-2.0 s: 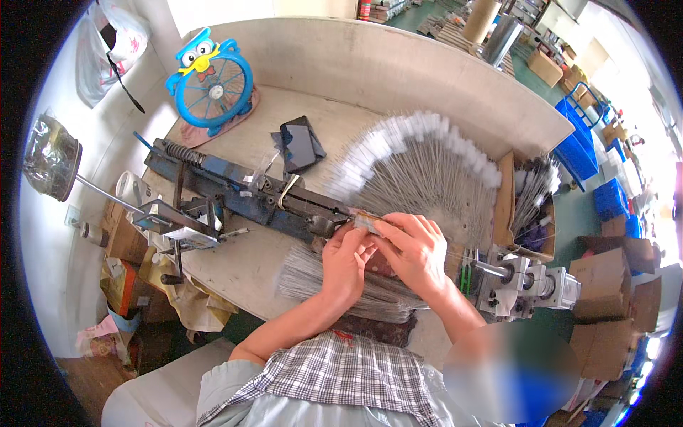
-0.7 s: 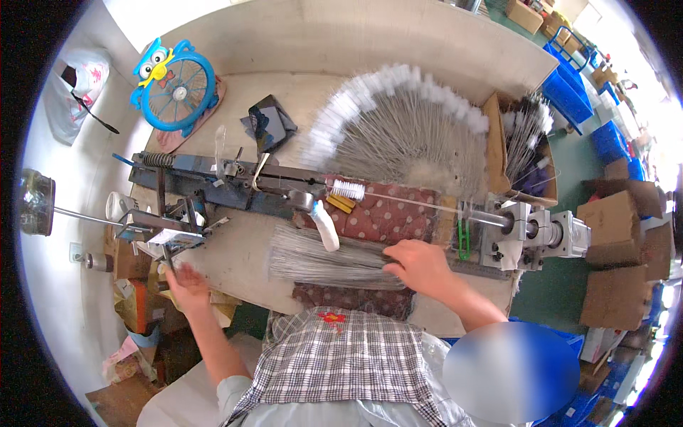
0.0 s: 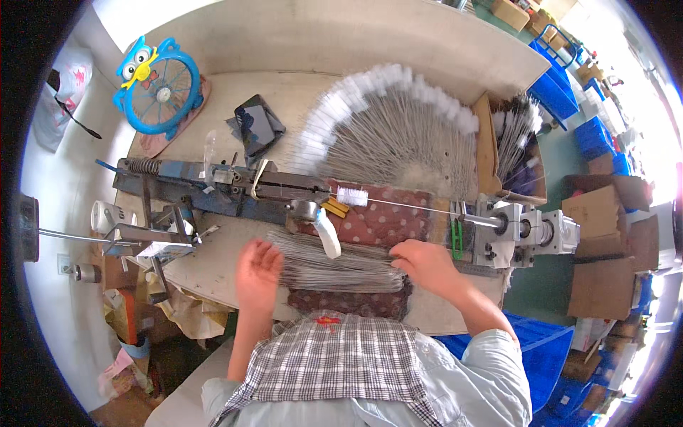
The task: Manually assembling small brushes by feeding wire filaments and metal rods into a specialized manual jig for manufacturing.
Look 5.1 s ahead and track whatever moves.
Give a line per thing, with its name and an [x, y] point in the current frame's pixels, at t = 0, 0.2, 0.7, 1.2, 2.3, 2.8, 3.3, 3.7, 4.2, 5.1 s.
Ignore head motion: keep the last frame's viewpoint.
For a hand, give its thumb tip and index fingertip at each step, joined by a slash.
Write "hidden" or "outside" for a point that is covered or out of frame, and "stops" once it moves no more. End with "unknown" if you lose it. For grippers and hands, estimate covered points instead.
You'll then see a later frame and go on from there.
white-wrapped clamp lever: [327, 233] [327, 233] [263, 223] [263, 223] [263, 223] [272, 225] [322, 233] [325, 236] [304, 231] [304, 231]
small brass bristle clip: [335, 207] [335, 207] [335, 207] [335, 207] [335, 207] [335, 207] [335, 207] [335, 207] [335, 207] [356, 196]
wire-stem brush: [384, 203] [384, 203] [384, 203] [438, 220] hidden hidden hidden hidden hidden hidden
wire-stem brush: hidden hidden [376, 258] [407, 185] [380, 193] [380, 206] [393, 206] [415, 216] [432, 215] [432, 215]
left hand: [250, 248]/[256, 241] [329, 232]/[324, 223] [281, 239]/[313, 252] [437, 230]/[439, 219] [334, 251]/[334, 240] [273, 220]/[297, 225] [326, 225]/[325, 235] [334, 229]/[333, 227] [284, 225]/[276, 217] [269, 244]/[277, 246]
right hand: [397, 260]/[399, 255] [403, 258]/[403, 253] [432, 265]/[428, 256] [494, 210]/[491, 194] [419, 209]/[421, 201] [322, 198]/[325, 192] [323, 196]/[329, 195] [325, 200]/[329, 194] [350, 230]/[344, 226] [374, 205]/[371, 192]

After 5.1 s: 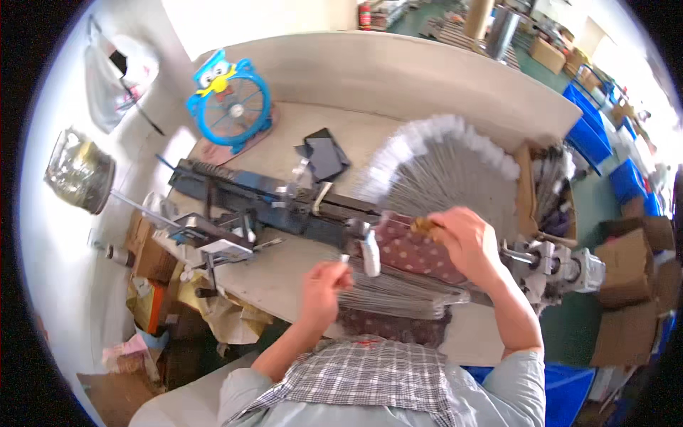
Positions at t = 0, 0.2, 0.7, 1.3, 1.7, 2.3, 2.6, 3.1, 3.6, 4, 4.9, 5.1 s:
small brass bristle clip: [423, 226] [443, 230] [457, 242] [466, 239] [422, 212] [413, 228] [411, 224] [408, 217] [403, 216] stops
tuft of white bristles: [345, 259] [427, 230] [451, 233] [451, 235] [406, 219] [404, 222] [401, 221] [405, 220] stops
left hand: [333, 260]/[340, 263] [415, 238]/[424, 241] [439, 241]/[444, 246] [443, 245]/[447, 249] [397, 228]/[404, 231] [390, 221]/[410, 233] [377, 222]/[397, 221] [396, 229]/[400, 225] [393, 229]/[397, 228] [382, 227]/[396, 227] [404, 229]/[403, 221] [403, 231]/[402, 223]
right hand: [436, 237]/[435, 225] [453, 237]/[452, 224] [467, 246]/[465, 234] [470, 245]/[464, 238] [433, 219]/[434, 211] [415, 225]/[414, 226] [398, 234]/[402, 212] [415, 240]/[411, 223] [413, 238]/[413, 221] [401, 235]/[410, 210] [419, 239]/[419, 222] [419, 238]/[421, 223]

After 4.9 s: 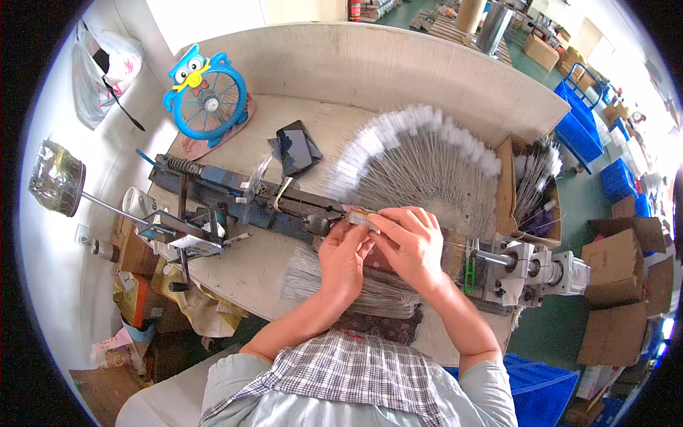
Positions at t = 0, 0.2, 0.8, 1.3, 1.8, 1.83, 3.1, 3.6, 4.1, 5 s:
white-wrapped clamp lever: [342, 248] [342, 248] [342, 248] [342, 248] [342, 248] [342, 248] [342, 248] [342, 248] [284, 232] [350, 255]
black hand crank: [181, 283] [181, 283] [181, 283] [181, 283] [163, 268] [164, 268] [181, 282] stops
small brass bristle clip: [361, 212] [361, 213] [364, 222] [359, 231] stops
wire-stem brush: [450, 244] [450, 244] [382, 233] [405, 232] [405, 232] [405, 232] [390, 243] hidden hidden hidden
wire-stem brush: hidden hidden hidden hidden hidden hidden [479, 136] [412, 247] [406, 233] [430, 242]
tuft of white bristles: [359, 219] [359, 219] [361, 224] [373, 222] [373, 222] [373, 222] [379, 241] hidden hidden hidden
left hand: [362, 226]/[362, 217] [361, 227]/[361, 219] [322, 223]/[356, 218] [322, 250]/[327, 236] [160, 273]/[167, 271] [164, 272]/[171, 270] [455, 260]/[461, 241] [389, 256]/[395, 243] [290, 243]/[297, 245] [343, 245]/[344, 244]
right hand: [377, 236]/[376, 218] [377, 235]/[377, 219] [394, 243]/[395, 236] [413, 272]/[414, 264] [417, 294]/[420, 288] [416, 295]/[419, 289] [504, 252]/[500, 239] [440, 253]/[439, 248] [337, 226]/[341, 223] [354, 230]/[353, 223]

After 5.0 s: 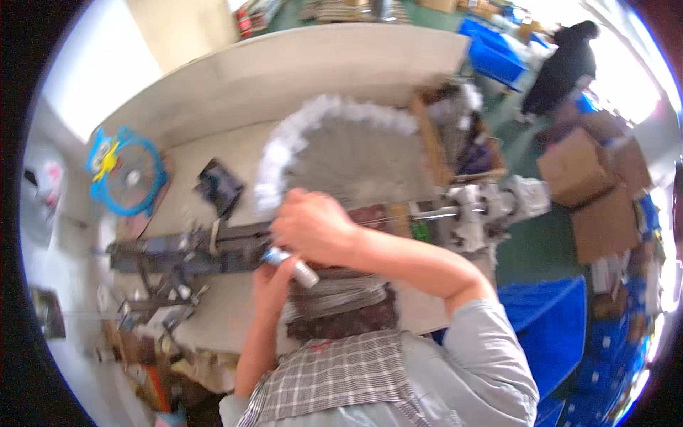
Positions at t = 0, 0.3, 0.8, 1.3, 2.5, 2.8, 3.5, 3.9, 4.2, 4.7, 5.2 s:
white-wrapped clamp lever: [296, 268] [281, 265] [294, 267] stops
small brass bristle clip: [300, 240] [300, 240] [308, 252] [323, 261] [301, 221] [303, 233] [294, 223] [285, 225] [290, 225] stops
wire-stem brush: [368, 223] [388, 219] [388, 219] [388, 219] [388, 219] [388, 219] [388, 219] [388, 219] [307, 231] stops
tuft of white bristles: hidden hidden hidden [197, 300] [286, 232] [281, 235] [279, 235] [279, 236] [285, 236] stops
left hand: [290, 260]/[293, 258] [303, 265]/[294, 264] [200, 303]/[213, 301] [205, 301]/[210, 301] [294, 236]/[304, 239] [284, 237]/[308, 236] [291, 238]/[292, 234] stops
right hand: [293, 242]/[290, 236] [329, 268]/[322, 259] [316, 256]/[315, 248] [336, 260]/[328, 252] [304, 227]/[302, 220] [305, 230]/[304, 223] [315, 241]/[302, 227] [310, 241]/[297, 227] [315, 239]/[306, 224] [318, 239]/[308, 225] [309, 240]/[302, 220]

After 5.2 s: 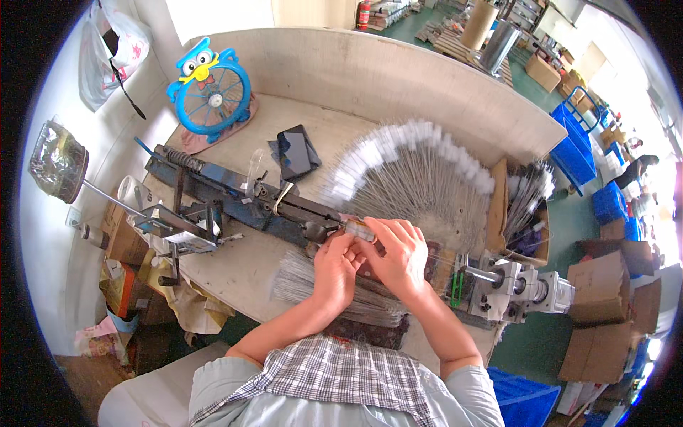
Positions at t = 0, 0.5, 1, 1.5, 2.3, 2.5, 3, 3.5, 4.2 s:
small brass bristle clip: [359, 223] [364, 224] [358, 236] stops
bundle of bent metal wires: [356, 299] [356, 299] [356, 299] [356, 299] [347, 297] [343, 295] [338, 291] [345, 292] [353, 291]
wire-stem brush: [368, 235] [372, 233] [383, 243] [400, 244] stops
tuft of white bristles: [359, 232] [361, 229] [367, 232] [373, 234] stops
left hand: [351, 238]/[355, 233] [360, 235]/[359, 228] [323, 227]/[358, 229] [184, 259]/[194, 262] [256, 268]/[253, 259] [311, 301]/[306, 283] [177, 283]/[166, 281] [320, 305]/[315, 276] [331, 300]/[326, 272]
right hand: [366, 244]/[371, 223] [379, 246]/[384, 229] [390, 258]/[393, 246] [375, 316]/[375, 299] [387, 333]/[402, 312] [379, 328]/[398, 304] [391, 321]/[413, 289] [389, 321]/[404, 289] [398, 316]/[409, 300]

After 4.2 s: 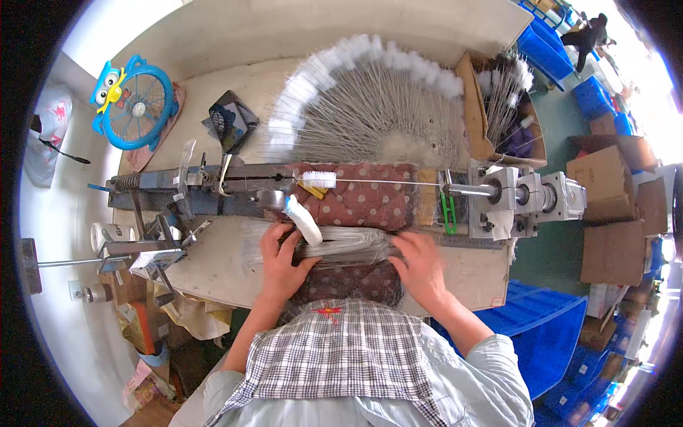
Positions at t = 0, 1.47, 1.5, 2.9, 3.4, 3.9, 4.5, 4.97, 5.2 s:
bundle of bent metal wires: [333, 246] [321, 272] [322, 271] [316, 254] [311, 251] [314, 248] [295, 249] stops
left hand: [316, 262]/[299, 234] [275, 267]/[260, 247] [277, 267]/[263, 247] [305, 266]/[290, 232] [301, 253]/[292, 234] [312, 249]/[299, 228] [245, 266]/[224, 247] [241, 265]/[236, 249] [203, 280]/[199, 273]
right hand: [392, 259]/[399, 238] [405, 276]/[386, 265] [405, 276]/[387, 265] [342, 258]/[346, 234] [329, 261]/[335, 240] [337, 247]/[344, 232] [350, 273]/[341, 233] [352, 268]/[341, 232] [353, 267]/[345, 231]

